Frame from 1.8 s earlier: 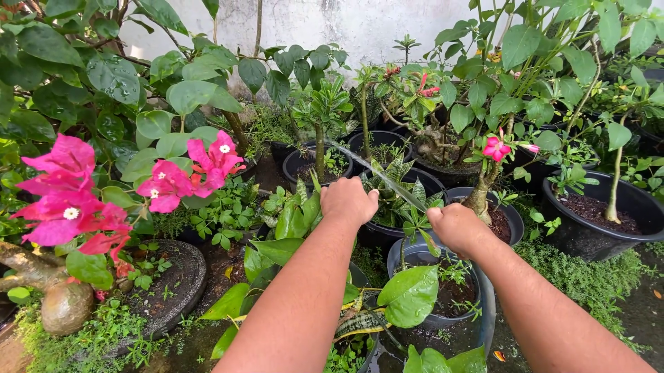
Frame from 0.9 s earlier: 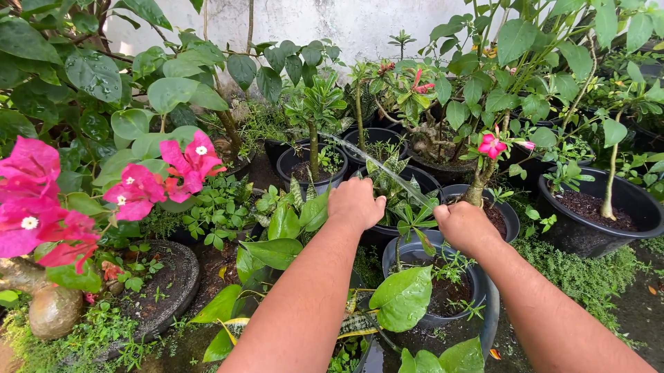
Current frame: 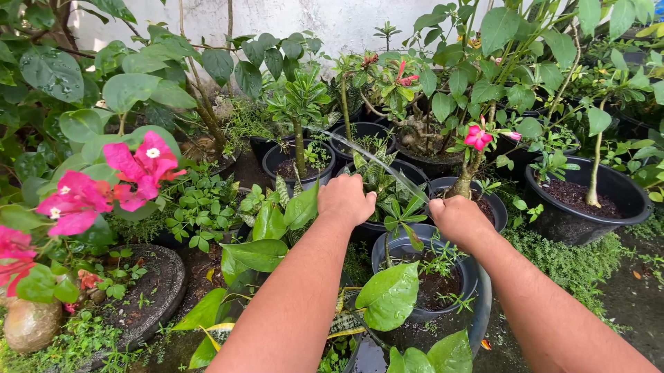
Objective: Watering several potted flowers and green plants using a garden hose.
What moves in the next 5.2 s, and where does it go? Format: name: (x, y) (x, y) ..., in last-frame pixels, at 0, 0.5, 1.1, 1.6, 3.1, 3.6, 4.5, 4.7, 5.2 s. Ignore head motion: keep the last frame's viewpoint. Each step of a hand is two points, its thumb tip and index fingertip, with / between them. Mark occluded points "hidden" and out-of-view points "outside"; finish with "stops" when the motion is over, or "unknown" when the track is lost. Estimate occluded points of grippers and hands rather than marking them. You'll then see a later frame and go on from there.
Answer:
grey-blue garden hose: (483, 306) (544, 330) (588, 360) (563, 361) (528, 357) (531, 336) (534, 338) (542, 339) (546, 343)
left hand: (373, 197)/(357, 190) (417, 188)/(400, 184) (452, 185)/(435, 181) (472, 209)/(460, 203) (405, 196)/(400, 191) (407, 202)/(401, 193) (390, 204)/(382, 193) (387, 205)/(381, 196) (388, 204)/(379, 198)
right hand: (438, 203)/(444, 221) (530, 211)/(533, 238) (596, 233)/(592, 250) (563, 231)/(566, 254) (491, 236)/(496, 266) (475, 221)/(486, 249) (478, 211)/(492, 227) (484, 211)/(499, 230) (492, 214)/(505, 232)

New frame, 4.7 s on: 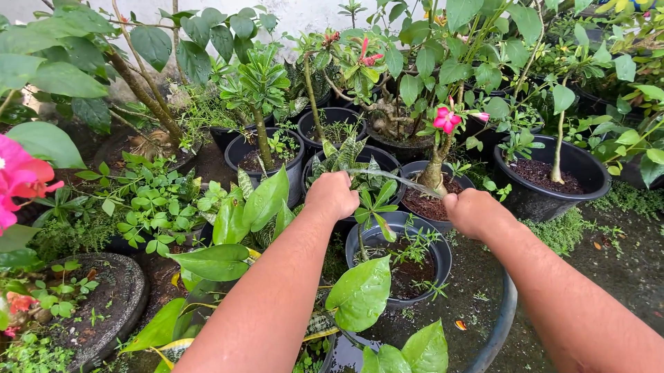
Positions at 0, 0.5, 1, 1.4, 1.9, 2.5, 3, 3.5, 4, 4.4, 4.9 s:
grey-blue garden hose: (506, 314) (510, 316) (520, 320) (506, 319) (491, 323) (492, 325) (508, 327) (513, 339) (508, 342) (509, 342) (519, 336)
left hand: (354, 196)/(348, 187) (355, 195)/(346, 188) (352, 197)/(344, 190) (328, 201)/(327, 191) (310, 198)/(309, 187) (314, 195)/(313, 186) (319, 196)/(318, 186) (356, 183)/(340, 190) (321, 222)/(316, 211) (327, 232)/(317, 215) (338, 193)/(341, 187)
right hand: (449, 195)/(463, 212) (457, 197)/(469, 214) (471, 200)/(483, 215) (450, 192)/(462, 209) (427, 200)/(439, 211) (427, 200)/(440, 210) (447, 207)/(462, 221) (441, 216)/(457, 231) (433, 221)/(448, 235) (446, 230)/(450, 232) (470, 209)/(483, 225)

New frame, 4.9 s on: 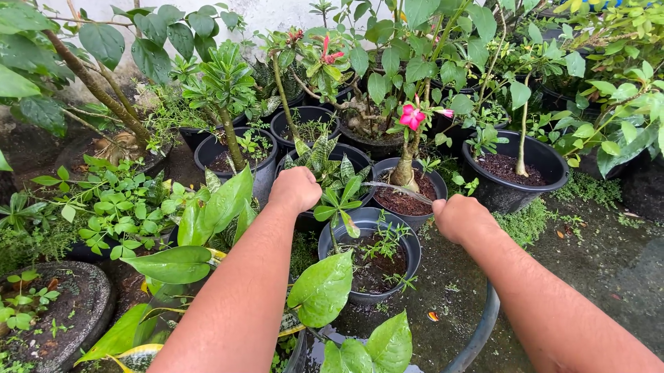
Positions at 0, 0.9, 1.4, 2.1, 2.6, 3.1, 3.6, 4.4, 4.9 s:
grey-blue garden hose: (488, 321) (463, 316) (465, 316) (511, 323) (520, 321) (515, 317) (521, 317) (522, 329) (523, 327)
left hand: (310, 191)/(313, 184) (304, 197)/(306, 182) (303, 199)/(305, 185) (360, 178)/(358, 168) (383, 181)/(381, 168) stops
right hand: (439, 201)/(453, 216) (425, 202)/(429, 200) (429, 201)/(434, 202) (494, 207)/(498, 209) (507, 200)/(508, 212) (508, 191)/(511, 204) (518, 185)/(523, 205) (497, 214)/(509, 245) (501, 219)/(508, 248)

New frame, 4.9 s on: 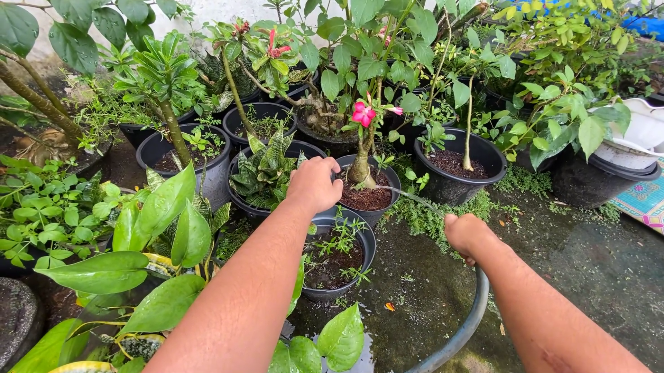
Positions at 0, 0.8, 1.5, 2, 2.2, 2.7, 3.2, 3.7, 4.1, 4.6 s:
grey-blue garden hose: (474, 316) (470, 312) (467, 311) (437, 301) (433, 296) (429, 294) (431, 294) (430, 296) (429, 298) (451, 299)
right hand: (453, 215)/(460, 243) (447, 207)/(455, 238) (447, 204)/(454, 233) (436, 185)/(430, 202) (428, 182)/(423, 200) (421, 189)/(413, 207) (423, 195)/(418, 211) (420, 201)/(416, 220) (424, 202)/(418, 219) (460, 204)/(452, 217)

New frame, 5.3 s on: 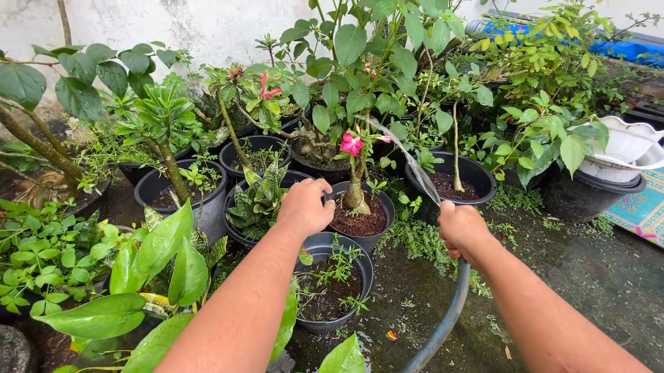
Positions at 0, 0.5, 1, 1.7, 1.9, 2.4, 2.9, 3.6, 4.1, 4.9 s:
grey-blue garden hose: (451, 315) (478, 310) (476, 317) (482, 324) (480, 325) (480, 326) (476, 326) (474, 324) (493, 330) (495, 337)
left hand: (330, 207)/(328, 195) (349, 212)/(344, 198) (354, 216)/(350, 201) (353, 220)/(349, 207) (354, 220)/(350, 206) (352, 218)/(349, 204) (351, 218)/(348, 205) (349, 219)/(345, 207) (351, 220)/(346, 208) (357, 218)/(353, 206)
right hand: (446, 209)/(443, 225) (463, 190)/(466, 215) (462, 204)/(466, 226) (472, 215)/(474, 240) (469, 216)/(470, 241) (470, 217)/(472, 240) (466, 215)/(469, 241) (462, 217)/(465, 240) (477, 223)/(482, 250) (480, 230)/(485, 256)

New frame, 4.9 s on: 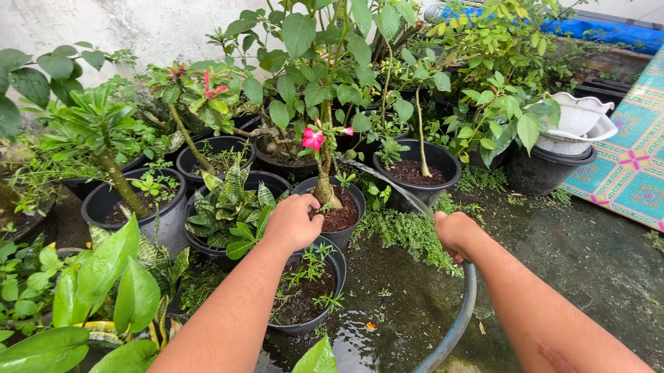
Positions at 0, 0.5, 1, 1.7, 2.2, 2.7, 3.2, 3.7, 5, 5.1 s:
grey-blue garden hose: (464, 315) (476, 291) (473, 277) (458, 288) (470, 293) (380, 283) (322, 280) (308, 315) (271, 360) (268, 361)
left hand: (319, 219)/(315, 208) (351, 201)/(344, 190) (396, 187)/(390, 172) (392, 206)/(388, 194) (369, 214)/(367, 195) (255, 260)/(246, 225) outside outside outside outside
right hand: (440, 214)/(446, 239) (472, 194)/(473, 223) (465, 174)/(468, 194) (468, 176)/(466, 200) (464, 186)/(468, 212) (316, 203)/(323, 202) (211, 205)/(235, 211) (189, 221)/(212, 231) (198, 272)/(206, 289) (197, 274)/(205, 290)

